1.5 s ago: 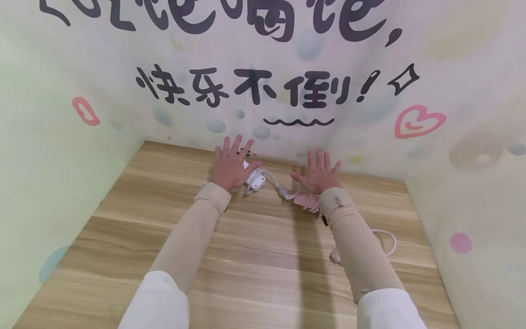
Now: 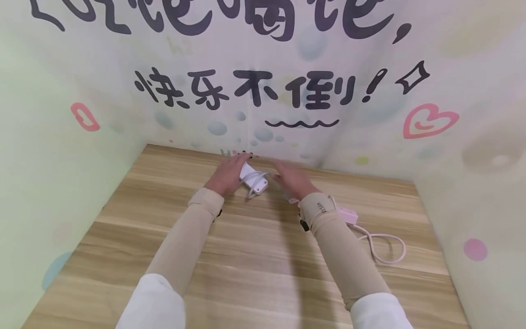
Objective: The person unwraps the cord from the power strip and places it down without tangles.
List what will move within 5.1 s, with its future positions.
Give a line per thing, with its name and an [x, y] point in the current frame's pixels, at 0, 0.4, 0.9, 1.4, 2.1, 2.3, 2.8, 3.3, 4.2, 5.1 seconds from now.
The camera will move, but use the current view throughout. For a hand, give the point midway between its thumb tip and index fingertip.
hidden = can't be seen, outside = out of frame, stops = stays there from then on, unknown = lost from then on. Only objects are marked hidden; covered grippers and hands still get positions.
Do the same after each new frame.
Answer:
white power strip with cord: [253, 178] [252, 178] [250, 180] [250, 183] [250, 175] [251, 169] [253, 164] [251, 163] [245, 162] [248, 170]
left hand: [244, 164] [246, 167] [242, 172] [241, 179] [244, 170] [244, 167] [245, 163] [243, 163] [237, 162] [240, 169]
right hand: [267, 167] [262, 175] [260, 178] [260, 180] [260, 164] [263, 161] [272, 176] [285, 181] [316, 168] [341, 170]

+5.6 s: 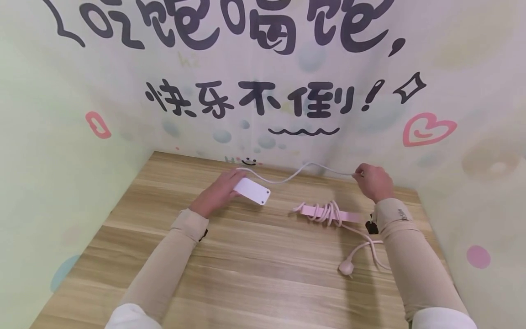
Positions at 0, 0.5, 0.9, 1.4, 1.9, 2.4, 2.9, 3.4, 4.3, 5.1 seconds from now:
white power strip with cord: [251, 190] [247, 193] [242, 191] [238, 192] [239, 193] [240, 191] stops
left hand: [244, 184] [240, 187] [235, 187] [232, 188] [231, 189] [232, 191] [238, 190] [259, 184] [298, 201] [303, 204]
right hand: [353, 175] [357, 177] [355, 181] [349, 185] [349, 191] [350, 194] [354, 196] [362, 190] [352, 212] [349, 214]

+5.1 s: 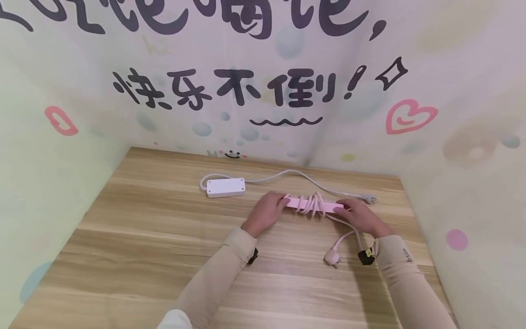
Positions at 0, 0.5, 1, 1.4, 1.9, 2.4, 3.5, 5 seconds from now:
pink power strip with cord: [314, 206] [304, 204] [295, 196] [286, 187] [279, 166] [277, 172] [272, 173] [267, 179]
left hand: [288, 197] [281, 198] [272, 192] [262, 184] [252, 162] [249, 163] [245, 167] [236, 172]
right hand: [334, 205] [325, 204] [318, 196] [311, 185] [308, 169] [310, 176] [308, 175] [313, 193]

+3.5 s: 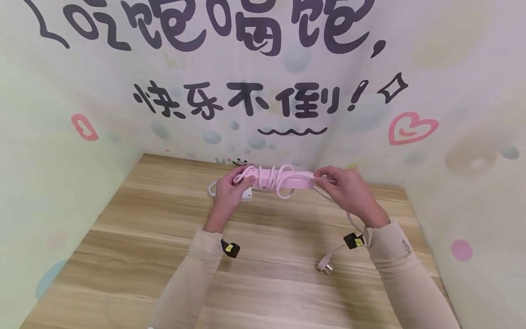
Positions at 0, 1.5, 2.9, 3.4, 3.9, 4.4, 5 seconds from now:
pink power strip with cord: [279, 179] [273, 185] [266, 183] [258, 175] [259, 171] [257, 173] [258, 179]
left hand: [253, 172] [245, 177] [241, 177] [232, 173] [230, 171] [229, 172] [230, 175]
right hand: [313, 181] [318, 198] [328, 176] [325, 186] [324, 197] [337, 198] [342, 205]

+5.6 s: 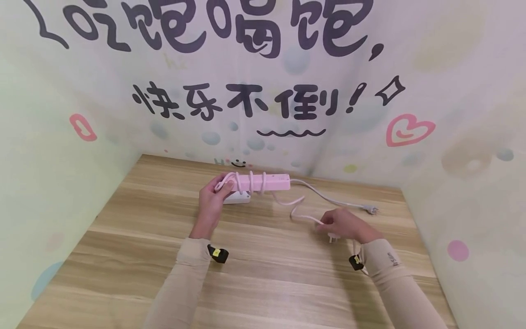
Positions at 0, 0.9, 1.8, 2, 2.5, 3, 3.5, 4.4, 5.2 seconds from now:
right hand: [317, 228] [289, 212] [289, 205] [291, 204] [298, 193] [304, 186] [306, 192] [302, 215] [298, 212]

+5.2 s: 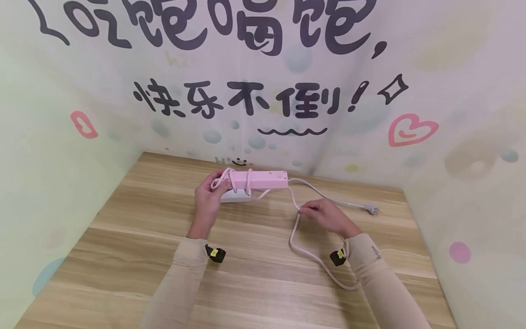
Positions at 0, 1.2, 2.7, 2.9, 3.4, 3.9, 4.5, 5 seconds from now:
pink power strip with cord: [255, 180] [263, 192] [244, 178] [244, 177] [243, 177] [248, 183] stops
left hand: [227, 175] [236, 182] [216, 174] [215, 173] [215, 173] [219, 177] stops
right hand: [299, 212] [309, 186] [328, 211] [329, 215] [330, 213] [325, 218] [316, 218] [280, 213]

